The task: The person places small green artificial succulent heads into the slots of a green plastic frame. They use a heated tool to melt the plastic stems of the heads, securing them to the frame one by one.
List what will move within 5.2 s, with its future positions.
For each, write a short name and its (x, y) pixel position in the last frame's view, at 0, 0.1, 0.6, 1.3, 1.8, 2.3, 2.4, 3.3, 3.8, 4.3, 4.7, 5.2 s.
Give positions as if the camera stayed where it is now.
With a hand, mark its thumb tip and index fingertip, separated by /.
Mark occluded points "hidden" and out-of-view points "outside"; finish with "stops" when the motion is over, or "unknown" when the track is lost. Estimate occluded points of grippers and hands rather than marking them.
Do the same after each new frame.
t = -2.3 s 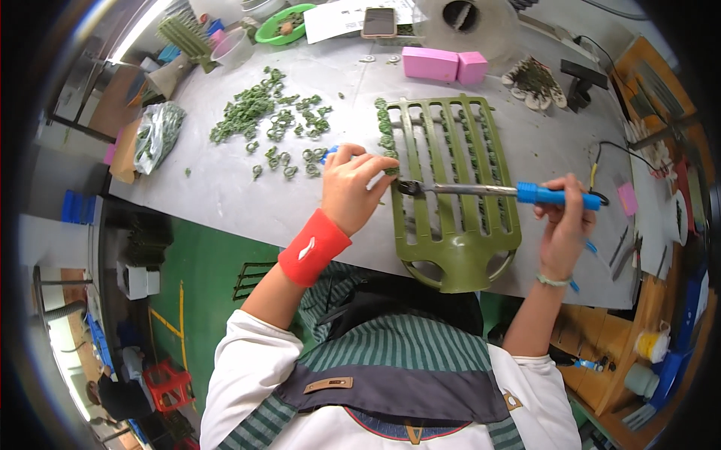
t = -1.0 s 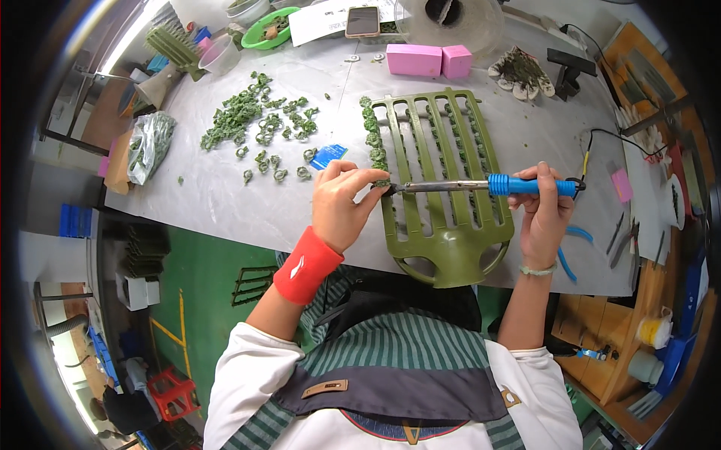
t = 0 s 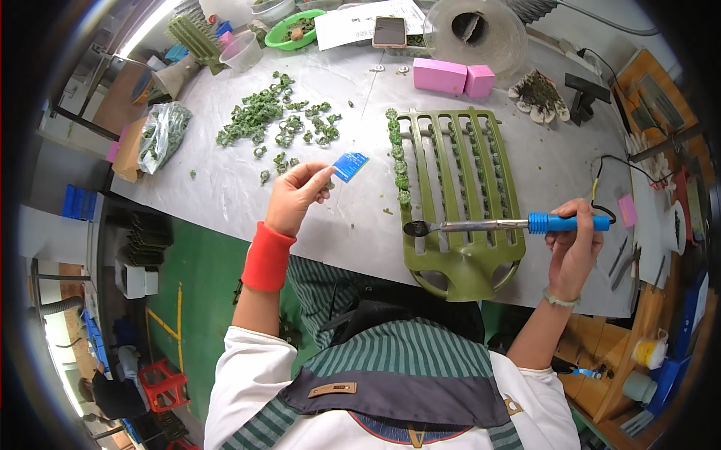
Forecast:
blue-handled soldering iron: (513, 224) (513, 224) (508, 221) (511, 234) (515, 231) (503, 229) (511, 232) (531, 189) (504, 136) (502, 138) (509, 149) (514, 149)
green succulent head: (328, 186) (335, 193) (401, 210) stops
green succulent head: hidden hidden hidden hidden (369, 214) (406, 231) stops
green succulent head: hidden hidden hidden hidden hidden hidden hidden (308, 167) (404, 107) (408, 112) stops
left hand: (328, 174)/(333, 172) (335, 183)/(341, 178) (397, 219)/(403, 202) (333, 166)/(326, 169) (370, 221)/(375, 205) (402, 236)/(408, 224) (398, 237)/(405, 223) (317, 169)/(312, 163) (407, 115)/(411, 104) (409, 121)/(410, 110) (308, 128)/(308, 121) (317, 129)/(317, 123)
right hand: (585, 203)/(568, 217) (587, 203)/(568, 216) (578, 204)/(560, 214) (585, 210)/(568, 225) (589, 212)/(571, 224) (569, 207)/(551, 218) (581, 210)/(564, 220) (608, 186)/(588, 192) (563, 137)/(547, 141) (558, 136)/(542, 140) (575, 142)/(557, 147) (581, 142)/(563, 149)

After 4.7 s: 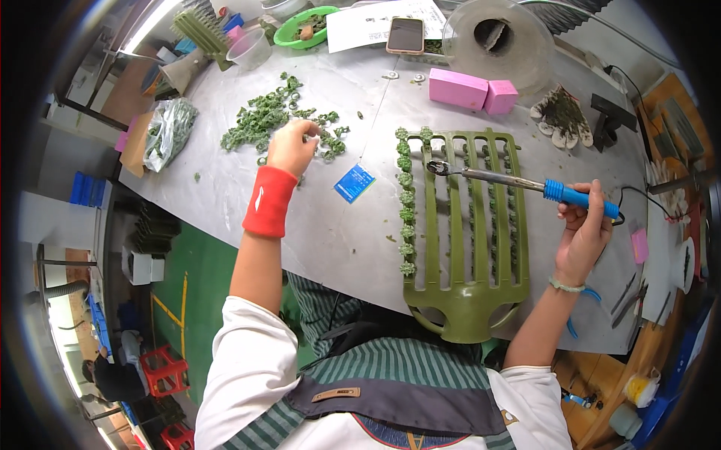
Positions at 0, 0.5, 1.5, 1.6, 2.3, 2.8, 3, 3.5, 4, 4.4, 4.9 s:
blue-handled soldering iron: (528, 184) (533, 186) (521, 176) (525, 181) (535, 198) (539, 203) (540, 203) (534, 196) (529, 199) (531, 211) (537, 211)
green succulent head: hidden (324, 140) (431, 151) stops
green succulent head: hidden hidden hidden hidden (302, 176) (332, 173) (341, 163) (426, 160) (425, 163) (431, 163) (431, 163)
left hand: (317, 138)/(318, 130) (324, 143)/(326, 135) (431, 154)/(436, 147) (430, 155)/(436, 149) (308, 182)/(308, 170) (334, 174)/(332, 169) (343, 161)/(345, 153) (424, 169)/(432, 155) (425, 169)/(429, 157) (290, 170)/(293, 163) (330, 168)/(337, 152)
right hand: (600, 187)/(579, 188) (605, 188)/(585, 192) (581, 179)/(562, 183) (584, 182)/(566, 185) (608, 197)/(589, 201) (612, 202)/(592, 207) (611, 204)/(591, 208) (598, 198)/(580, 200) (597, 199)/(579, 201) (607, 207)/(586, 213) (610, 208)/(591, 212)

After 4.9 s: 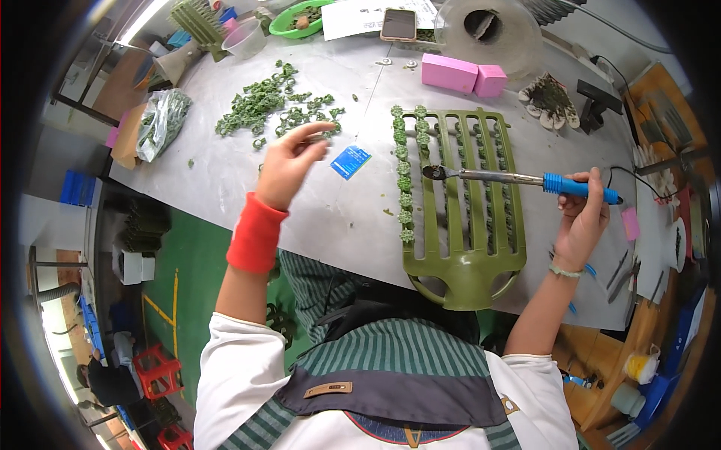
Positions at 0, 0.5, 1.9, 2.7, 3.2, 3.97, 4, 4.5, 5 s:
blue-handled soldering iron: (527, 180) (521, 176) (533, 190) (529, 195) (531, 203) (526, 197) (524, 198) (538, 219) (535, 218)
green succulent head: (324, 136) (424, 152) stops
green succulent head: hidden hidden (400, 158) (422, 169) stops
green succulent head: hidden hidden (267, 172) (267, 172) (257, 166) (428, 187) stops
left hand: (325, 144)/(332, 130) (424, 160)/(428, 145) (400, 165)/(410, 151) (420, 176)/(427, 164) (262, 168)/(260, 159) (425, 192)/(433, 180) (426, 192)/(434, 180) (404, 160)/(405, 151) (322, 154)/(323, 141)
right hand: (597, 174)/(579, 179) (582, 173)/(566, 177) (600, 184)/(582, 190) (595, 187)/(579, 194) (606, 191)/(587, 200) (589, 190)/(571, 195) (586, 189)/(569, 195) (610, 203)/(592, 213) (610, 202)/(592, 212)

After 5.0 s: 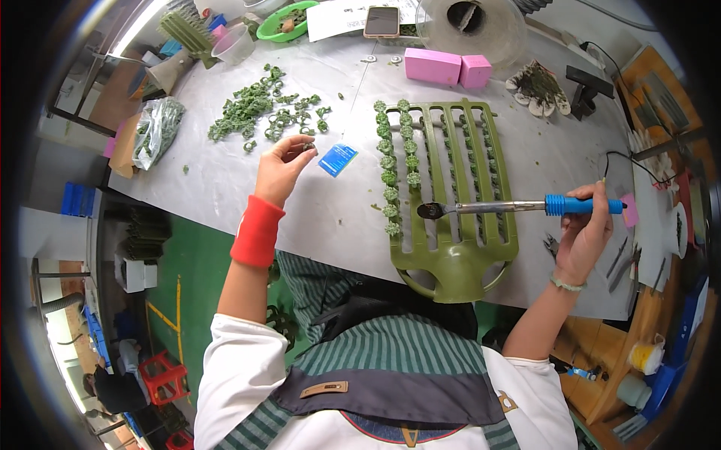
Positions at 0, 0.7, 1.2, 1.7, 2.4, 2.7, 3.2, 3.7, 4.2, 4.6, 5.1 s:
blue-handled soldering iron: (526, 206) (514, 197) (527, 214) (527, 213) (519, 208) (525, 215) (534, 221) (535, 222) (524, 220) (530, 222) (554, 176)
green succulent head: (309, 145) (416, 196) stops
green succulent head: hidden hidden hidden (313, 141) (419, 212) stops
green succulent head: hidden hidden hidden hidden hidden hidden hidden (356, 196) (417, 231) stops
left hand: (311, 153)/(312, 140) (411, 200)/(419, 187) (335, 128)/(333, 128) (314, 143)/(313, 135) (412, 217)/(421, 204) (410, 218)/(418, 205) (317, 127)/(328, 117) (358, 206)/(363, 191) (411, 234)/(418, 221) (411, 235)/(418, 224) (323, 109)/(322, 100)
right hand: (604, 186)/(585, 198) (578, 181)/(559, 192) (605, 193)/(585, 207) (606, 191)/(587, 203) (583, 189)/(565, 199) (596, 192)/(579, 205) (612, 197)/(592, 209) (612, 200)/(592, 214) (590, 198)/(573, 209) (600, 198)/(582, 211) (622, 181)/(606, 185)

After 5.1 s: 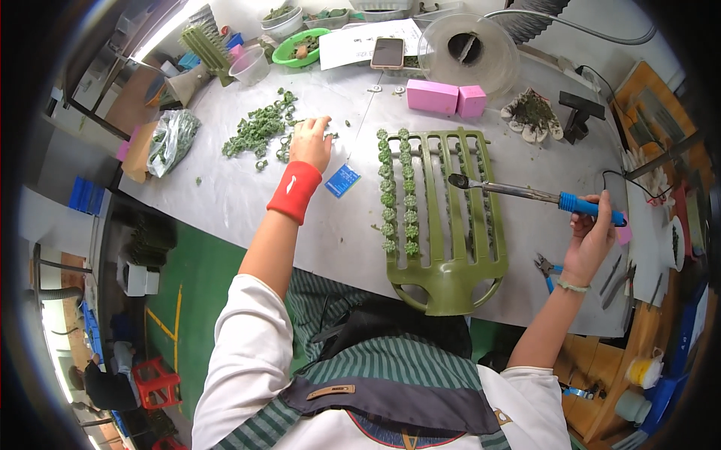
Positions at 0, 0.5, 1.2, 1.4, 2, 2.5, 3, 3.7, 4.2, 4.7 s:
blue-handled soldering iron: (541, 196) (526, 171) (505, 154) (503, 151) (510, 163) (515, 164) (505, 159) (519, 172) stops
green succulent head: hidden (347, 118) (418, 125) (422, 131) stops
green succulent head: hidden hidden hidden hidden hidden (378, 129) (424, 141) stops
green succulent head: hidden hidden hidden hidden hidden hidden hidden hidden (315, 126) (308, 142)
left hand: (329, 135)/(328, 126) (342, 116)/(347, 112) (420, 133)/(423, 122) (423, 137)/(425, 128) (322, 131)/(330, 124) (383, 140)/(387, 129) (421, 147)/(426, 137) (341, 111)/(343, 107) (318, 129)/(318, 121) (302, 140)/(306, 136)
right hand: (607, 196)/(592, 201) (588, 168)/(574, 174) (562, 150)/(547, 156) (555, 147)/(540, 153) (574, 157)/(558, 163) (577, 157)/(562, 164) (561, 153)/(546, 160) (583, 163)/(567, 171) stops

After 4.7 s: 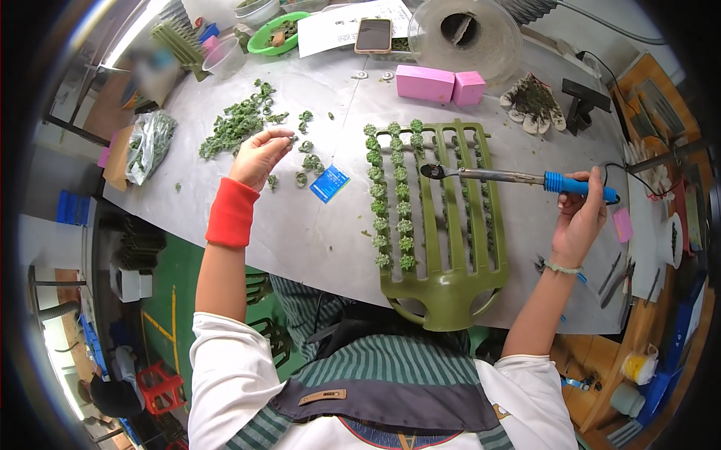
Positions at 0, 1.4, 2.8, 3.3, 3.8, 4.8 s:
blue-handled soldering iron: (526, 178) (527, 185) (513, 184) (525, 199) (530, 202) (519, 198)
green succulent head: (291, 139) (424, 154) hidden (420, 154) stops
green succulent head: hidden hidden hidden hidden (291, 161) (421, 181)
left hand: (283, 138)/(288, 133) (424, 161)/(427, 148) (422, 173)/(427, 160) (324, 146)/(327, 132) (296, 158)/(294, 157) (422, 190)/(426, 177)
right hand: (599, 172)/(579, 179) (592, 179)/(574, 184) (575, 177)/(557, 183) (599, 189)/(580, 196) (603, 192)/(585, 199) (584, 190)/(566, 196)

